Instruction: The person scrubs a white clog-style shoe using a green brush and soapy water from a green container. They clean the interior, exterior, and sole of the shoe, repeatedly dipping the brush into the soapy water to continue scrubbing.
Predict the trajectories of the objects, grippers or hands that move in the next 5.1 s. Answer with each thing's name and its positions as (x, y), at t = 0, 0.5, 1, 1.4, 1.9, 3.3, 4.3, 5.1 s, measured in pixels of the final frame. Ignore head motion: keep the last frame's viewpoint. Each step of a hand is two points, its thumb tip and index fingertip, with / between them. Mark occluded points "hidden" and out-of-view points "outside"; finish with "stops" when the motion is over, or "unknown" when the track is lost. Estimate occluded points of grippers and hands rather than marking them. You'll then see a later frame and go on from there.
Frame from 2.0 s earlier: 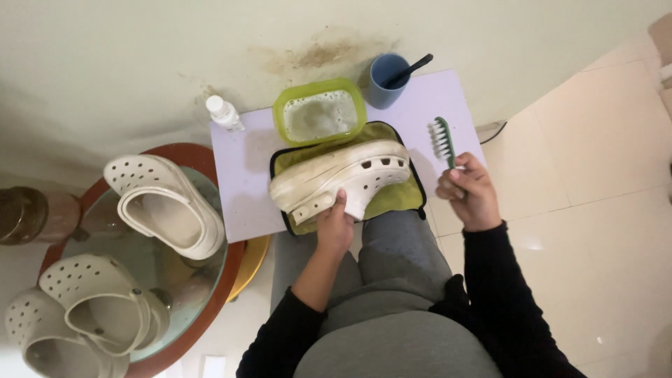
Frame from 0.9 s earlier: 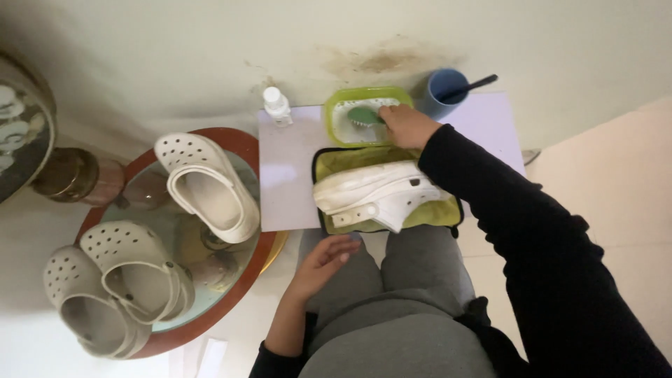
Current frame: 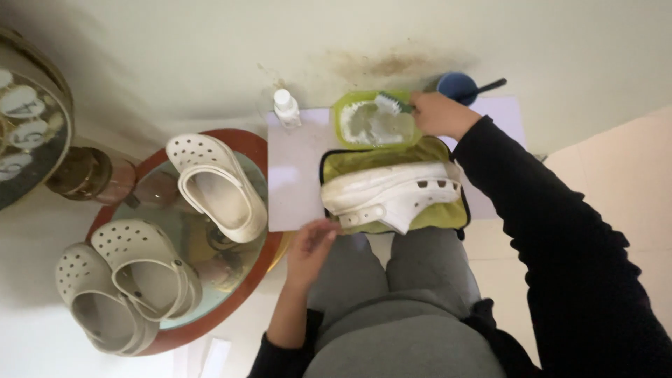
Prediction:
green scrub brush: (397, 103) (438, 148) (381, 185) (397, 179) (419, 175) (447, 179) (411, 176) (459, 175)
left hand: (333, 235)/(329, 223) (373, 206)/(315, 173) (371, 206)/(306, 192) (369, 204)/(313, 192) (368, 208)/(315, 194) (368, 206)/(308, 197) stops
right hand: (413, 114)/(409, 111) (451, 164)/(454, 162) (386, 218)/(387, 202) (388, 212)/(394, 206) (411, 205)/(416, 203) (442, 212)/(445, 201) (421, 207)/(420, 199) (453, 195)/(453, 201)

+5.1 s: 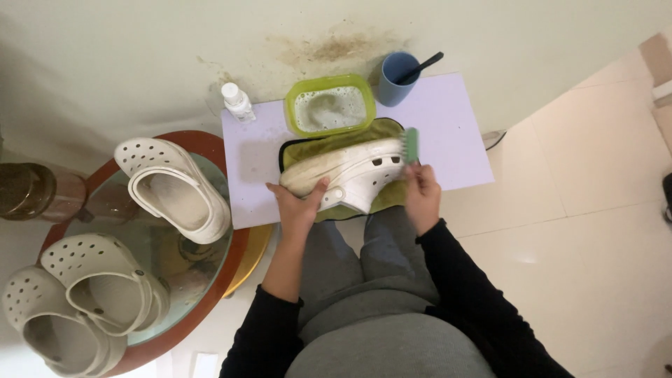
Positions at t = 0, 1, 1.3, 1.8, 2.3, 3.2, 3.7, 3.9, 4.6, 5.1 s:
green scrub brush: (412, 149) (400, 154) (425, 162) (417, 158) (377, 156) (382, 157) (342, 165) (384, 148) (380, 146) (324, 162)
right hand: (408, 169)/(409, 175) (397, 177)/(398, 184) (426, 177)/(426, 183) (418, 176)/(419, 183) (374, 178)/(376, 180) (385, 179)/(389, 180) (347, 197)/(347, 181) (389, 177)/(390, 170) (388, 174)/(388, 165) (333, 191)/(336, 185)

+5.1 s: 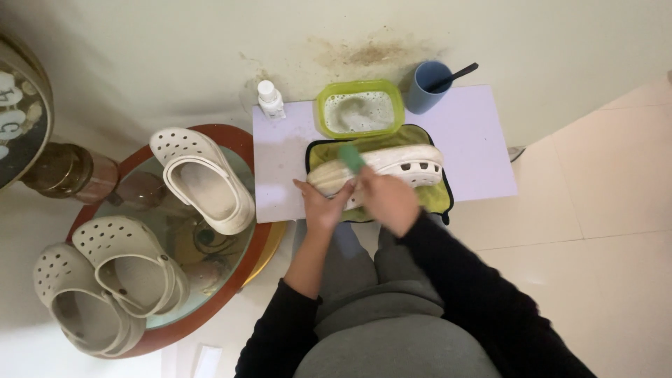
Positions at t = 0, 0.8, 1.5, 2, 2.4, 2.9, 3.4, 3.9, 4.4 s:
green scrub brush: (353, 162) (390, 151) (403, 146) (367, 151) (418, 142) (359, 154) (376, 151) (322, 176) (347, 166)
left hand: (352, 186)/(293, 180) (353, 183)/(292, 181) (352, 183)/(293, 181) (355, 182)/(293, 179) (351, 186)/(294, 178) (351, 185)/(291, 180) (353, 180)/(299, 179) (348, 188)/(307, 175) (350, 184)/(301, 176)
right hand: (360, 191)/(362, 185) (397, 176)/(399, 171) (410, 173)/(412, 164) (369, 186)/(371, 170) (420, 170)/(422, 163) (356, 188)/(364, 182) (380, 178)/(383, 174) (336, 198)/(336, 197) (354, 195)/(355, 190)

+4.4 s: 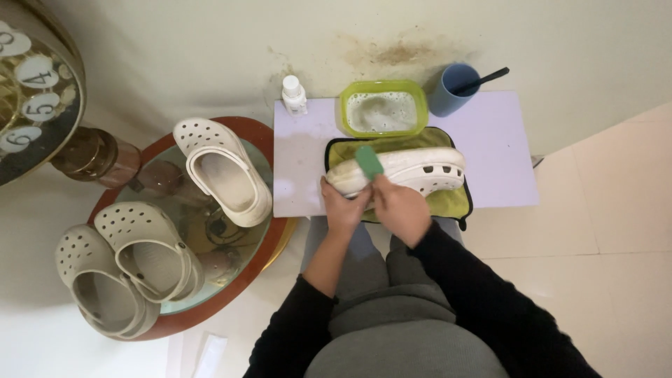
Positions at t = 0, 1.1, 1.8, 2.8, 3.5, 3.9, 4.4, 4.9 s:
green scrub brush: (371, 165) (387, 168) (366, 169) (320, 170) (318, 186) (413, 159) (335, 156) (426, 141)
white clog shoe: (395, 171) (387, 183) (386, 187) (399, 165) (395, 170) (392, 178) (393, 187) (397, 176)
left hand: (373, 182)/(322, 172) (375, 185)/(332, 181) (372, 186)/(335, 181) (365, 190)/(338, 184) (369, 184)/(333, 182) (375, 181)/(327, 180) (375, 185)/(333, 179) (386, 172)/(335, 172)
right hand: (377, 194)/(378, 189) (420, 179)/(401, 170) (396, 177)/(390, 173) (335, 181)/(341, 174) (337, 194)/(336, 193) (433, 165)/(429, 161) (345, 165)/(348, 165) (438, 153)/(438, 153)

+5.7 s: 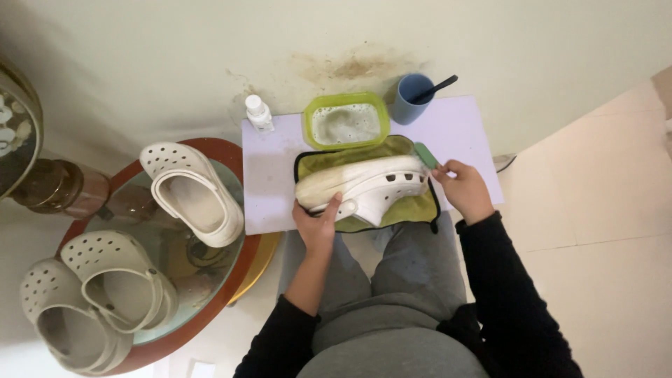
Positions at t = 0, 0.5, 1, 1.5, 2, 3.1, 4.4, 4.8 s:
green scrub brush: (427, 158) (409, 172) (433, 175) (425, 180) (406, 179) (402, 171) (391, 167) (408, 168)
right hand: (434, 174)/(436, 176) (411, 193)/(414, 194) (434, 193)/(435, 197) (430, 198)/(432, 199) (410, 197)/(415, 191) (421, 170)/(420, 174) (414, 168)/(410, 174) (429, 174)/(424, 174)

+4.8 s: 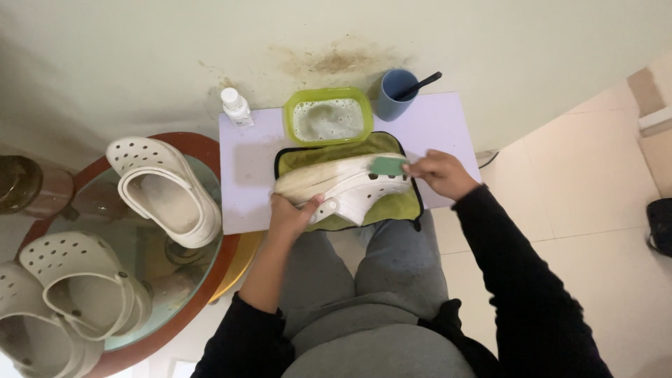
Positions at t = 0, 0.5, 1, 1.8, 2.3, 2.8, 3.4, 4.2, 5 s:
green scrub brush: (391, 166) (408, 168) (371, 171) (356, 178) (342, 183) (348, 179) (341, 183) (313, 203) (344, 186)
white clog shoe: (342, 185) (343, 185) (345, 190) (343, 197) (346, 198) (342, 196) (342, 199) (332, 199) (344, 198)
left hand: (321, 197)/(283, 195) (321, 198)/(285, 193) (321, 202)/(286, 198) (318, 212)/(284, 196) (320, 215)/(283, 193) (318, 215)/(273, 194) (319, 220)/(274, 194) stops
right hand: (412, 172)/(407, 172) (434, 169)/(429, 167) (399, 169)/(387, 171) (379, 176)/(374, 180) (367, 179)/(360, 181) (372, 178)/(368, 178) (364, 182)/(359, 185) (341, 192)/(328, 201) (370, 180)/(361, 186)

